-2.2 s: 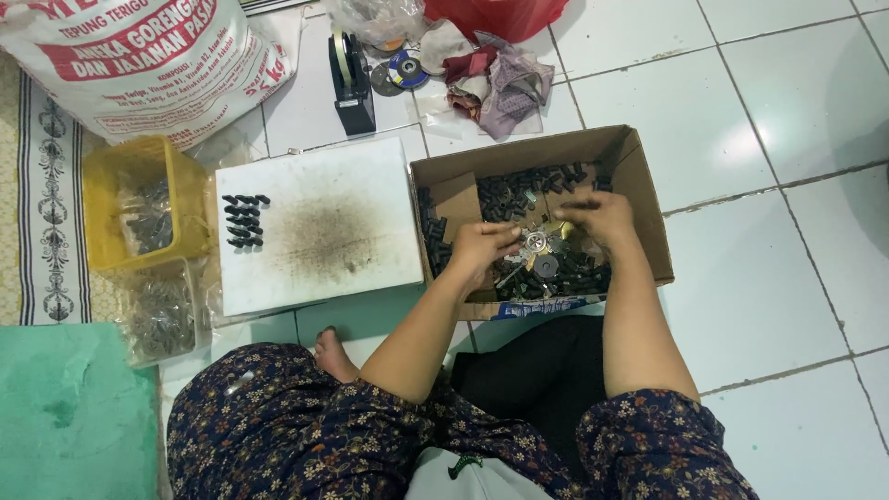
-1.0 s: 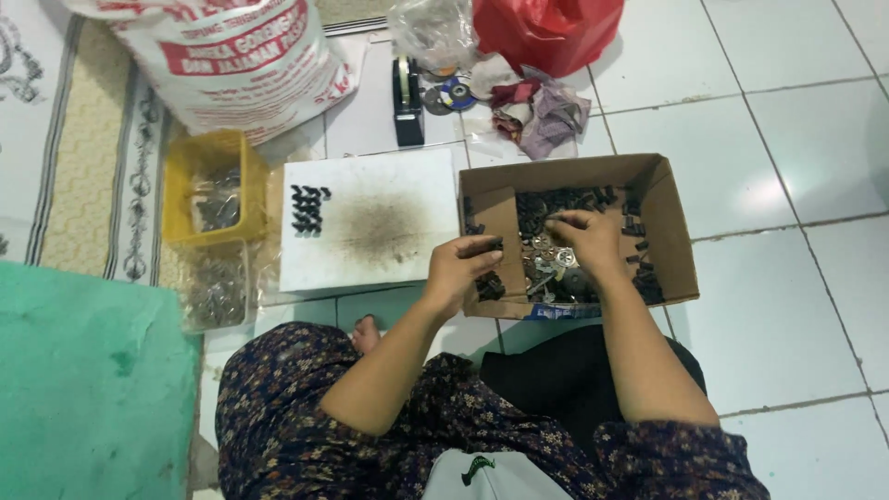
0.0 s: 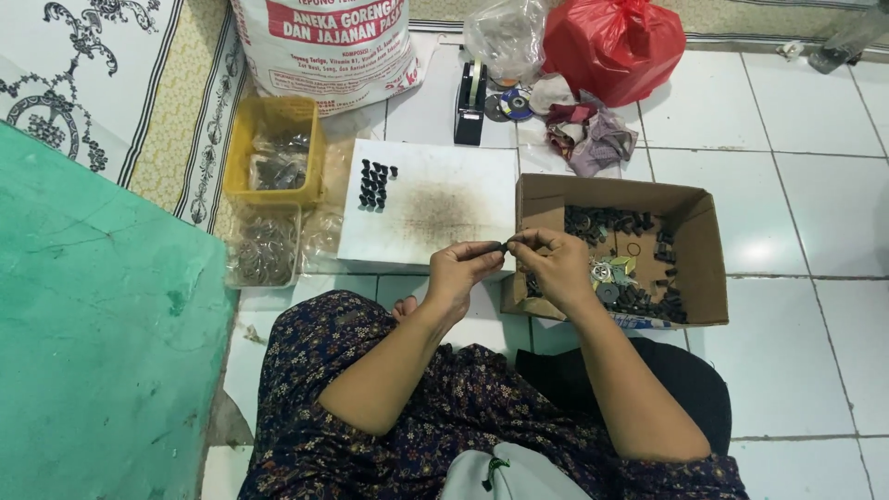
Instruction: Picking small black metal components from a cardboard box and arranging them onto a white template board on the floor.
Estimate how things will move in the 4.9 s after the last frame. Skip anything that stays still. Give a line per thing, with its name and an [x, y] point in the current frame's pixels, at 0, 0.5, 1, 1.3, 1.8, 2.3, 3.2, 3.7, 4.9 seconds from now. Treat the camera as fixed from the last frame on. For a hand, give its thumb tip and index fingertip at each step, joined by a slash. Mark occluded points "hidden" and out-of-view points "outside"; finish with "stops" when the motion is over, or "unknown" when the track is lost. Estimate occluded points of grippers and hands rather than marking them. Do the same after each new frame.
small black metal component: [503, 247] [501, 247] [456, 227] [406, 197] [387, 180] [393, 180] stops
left hand: [502, 255]/[495, 247] [501, 257]/[494, 245] [458, 235]/[452, 228] [399, 217]/[395, 212] [396, 207]/[392, 201] [403, 210]/[399, 202] [576, 260]/[580, 253] [591, 286]/[594, 280] [577, 242]/[568, 234]
right hand: [514, 249]/[515, 244] [515, 253]/[512, 241] [463, 237]/[468, 226] [412, 208]/[417, 199] [400, 189]/[401, 182] [403, 191]/[405, 186] [625, 267]/[630, 259] [617, 248]/[619, 241] [587, 258]/[579, 249]

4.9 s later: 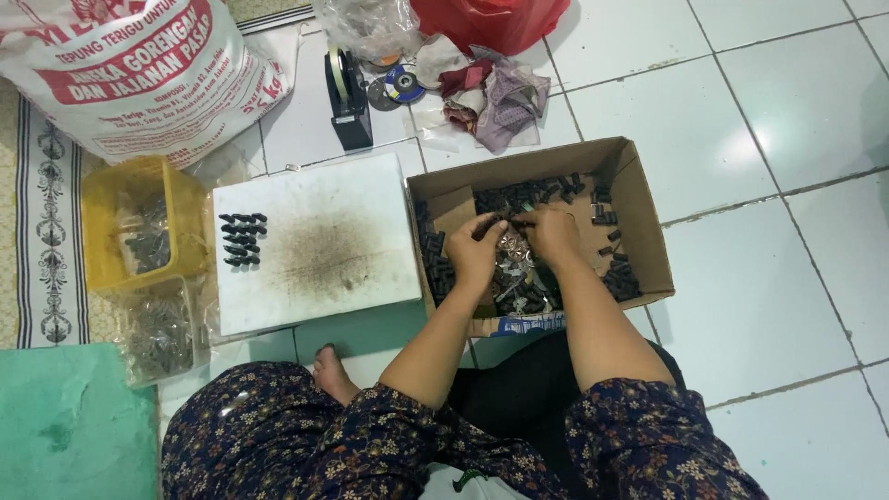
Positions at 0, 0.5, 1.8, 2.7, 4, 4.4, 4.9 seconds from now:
small black metal component: [497, 221] [497, 224] [379, 273] [378, 279] [282, 227] [272, 202] [272, 202]
left hand: [501, 225]/[491, 217] [502, 227]/[492, 219] [385, 292]/[375, 275] [383, 290]/[378, 273] [284, 266]/[281, 255] [287, 266]/[283, 256] [305, 261]/[302, 251]
right hand: [529, 230]/[518, 222] [525, 232]/[517, 224] [393, 276]/[393, 261] [393, 278]/[384, 268] [285, 238]/[284, 226] [289, 237]/[281, 222] [321, 238]/[315, 224]

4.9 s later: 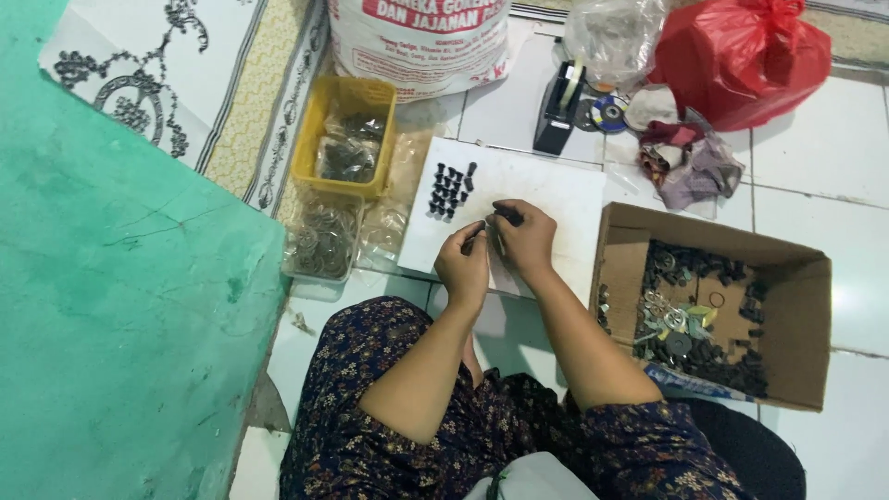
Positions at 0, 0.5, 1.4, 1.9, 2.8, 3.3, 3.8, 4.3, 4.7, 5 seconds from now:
small black metal component: hidden hidden hidden hidden [653, 278] [651, 290] [651, 295] [612, 305] [590, 307] [593, 306]
left hand: [481, 236]/[480, 226] [593, 303]/[600, 295] [652, 287]/[654, 279] [657, 281]/[655, 273] [662, 283]/[651, 278] [663, 298]/[653, 286] [665, 309]/[652, 287] [625, 323]/[616, 297] [595, 324]/[590, 300] [603, 324]/[597, 301]
right hand: [495, 221]/[497, 207] [679, 284]/[686, 269] [681, 287]/[686, 270] [679, 285]/[679, 274] [663, 284]/[659, 270] [672, 279]/[678, 278] [677, 286]/[678, 277] [685, 288]/[692, 281] [694, 290]/[700, 283] [698, 295]/[699, 288]

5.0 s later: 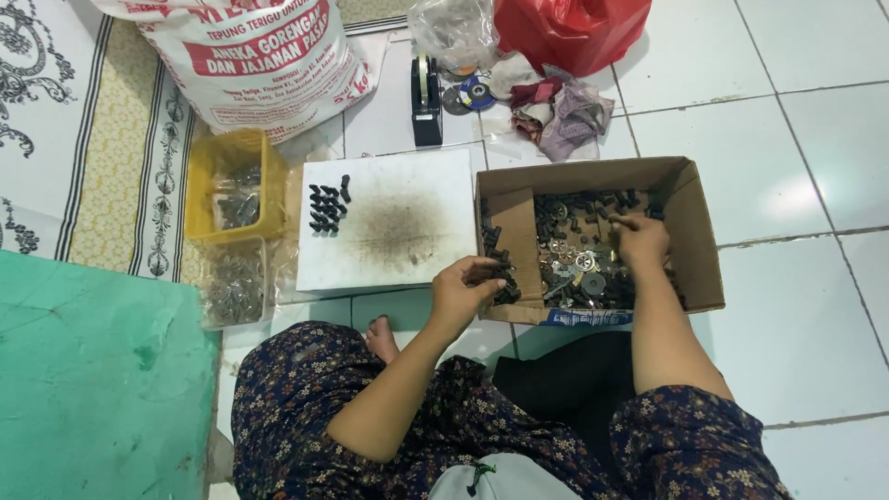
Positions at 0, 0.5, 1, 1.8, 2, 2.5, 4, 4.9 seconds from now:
small black metal component: [495, 272] [499, 268] [459, 261] [423, 251] [421, 249] [419, 252] [334, 210] [336, 211]
left hand: [506, 287]/[498, 266] [510, 284]/[502, 263] [474, 273]/[462, 249] [440, 256]/[433, 244] [438, 255]/[433, 242] [435, 258]/[431, 244] [357, 243]/[347, 229] [430, 239]/[429, 226]
right hand: [619, 231]/[618, 224] [585, 228]/[589, 220] [518, 233]/[523, 227] [445, 242]/[447, 238] [445, 243]/[447, 238] [443, 247]/[440, 241] [351, 218]/[351, 211] [450, 227]/[446, 214]

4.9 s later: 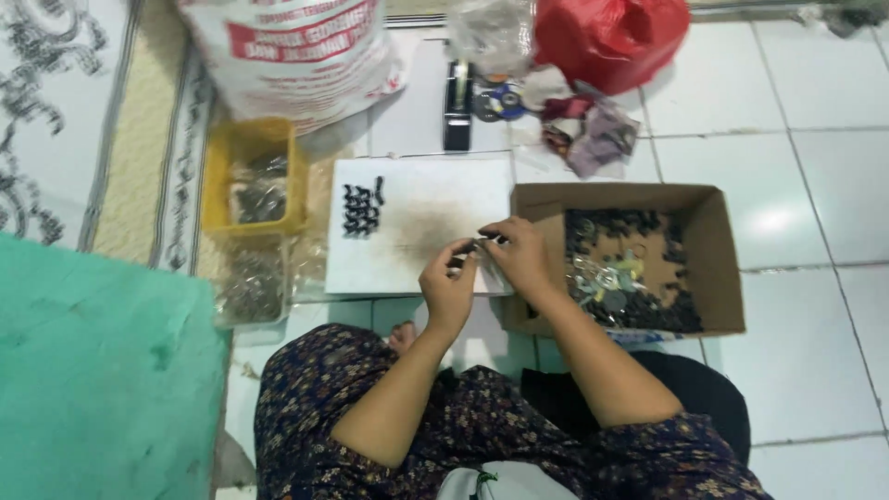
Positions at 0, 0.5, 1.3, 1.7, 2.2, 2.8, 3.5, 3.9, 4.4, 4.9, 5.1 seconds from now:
small black metal component: hidden hidden hidden hidden [579, 283] [551, 263] [495, 287] [494, 280] [485, 277] [471, 274] [454, 267]
left hand: [473, 256]/[473, 242] [587, 268]/[590, 263] [587, 273]/[575, 271] [592, 294]/[581, 284] [583, 292]/[573, 279] [549, 268]/[540, 261] [484, 284]/[486, 280] [482, 277]/[485, 274] [479, 275]/[479, 273] [463, 272]/[465, 269] [445, 268]/[447, 264]
right hand: [485, 244]/[483, 232] [616, 269]/[621, 263] [595, 258]/[593, 244] [590, 259]/[588, 248] [589, 255]/[590, 249] [590, 253]/[589, 251] [505, 286]/[507, 283] [503, 278]/[505, 276] [494, 276]/[497, 271] [481, 276]/[484, 269] [456, 277]/[462, 262]

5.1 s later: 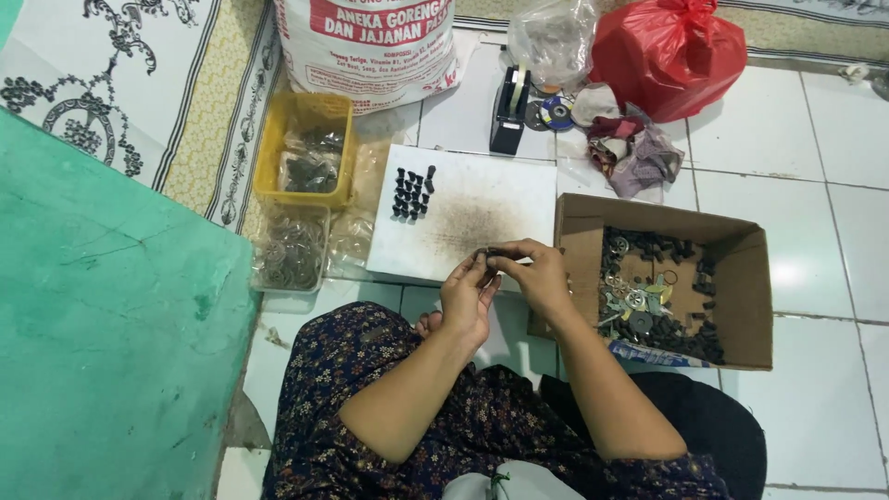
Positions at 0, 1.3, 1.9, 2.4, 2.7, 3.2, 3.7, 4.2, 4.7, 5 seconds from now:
small black metal component: [489, 254] [426, 216] [412, 215] stops
small black metal component: hidden hidden hidden hidden hidden hidden hidden [594, 241] [603, 253] [614, 256]
left hand: [480, 255]/[481, 252] [425, 248]/[420, 239] [463, 246]/[459, 244] [603, 300]/[610, 289] [603, 282]/[606, 276] [593, 266]/[596, 265] [596, 268]/[596, 265] [601, 243]/[590, 242] [610, 257]/[598, 248] [616, 264]/[605, 253]
right hand: [490, 264]/[497, 252] [429, 228]/[431, 219] [512, 247]/[515, 238] [634, 285]/[639, 282] [614, 277]/[618, 282] [604, 282]/[603, 272] [610, 278]/[608, 269] [612, 280]/[608, 270] [604, 280]/[603, 277] [623, 258]/[622, 257]

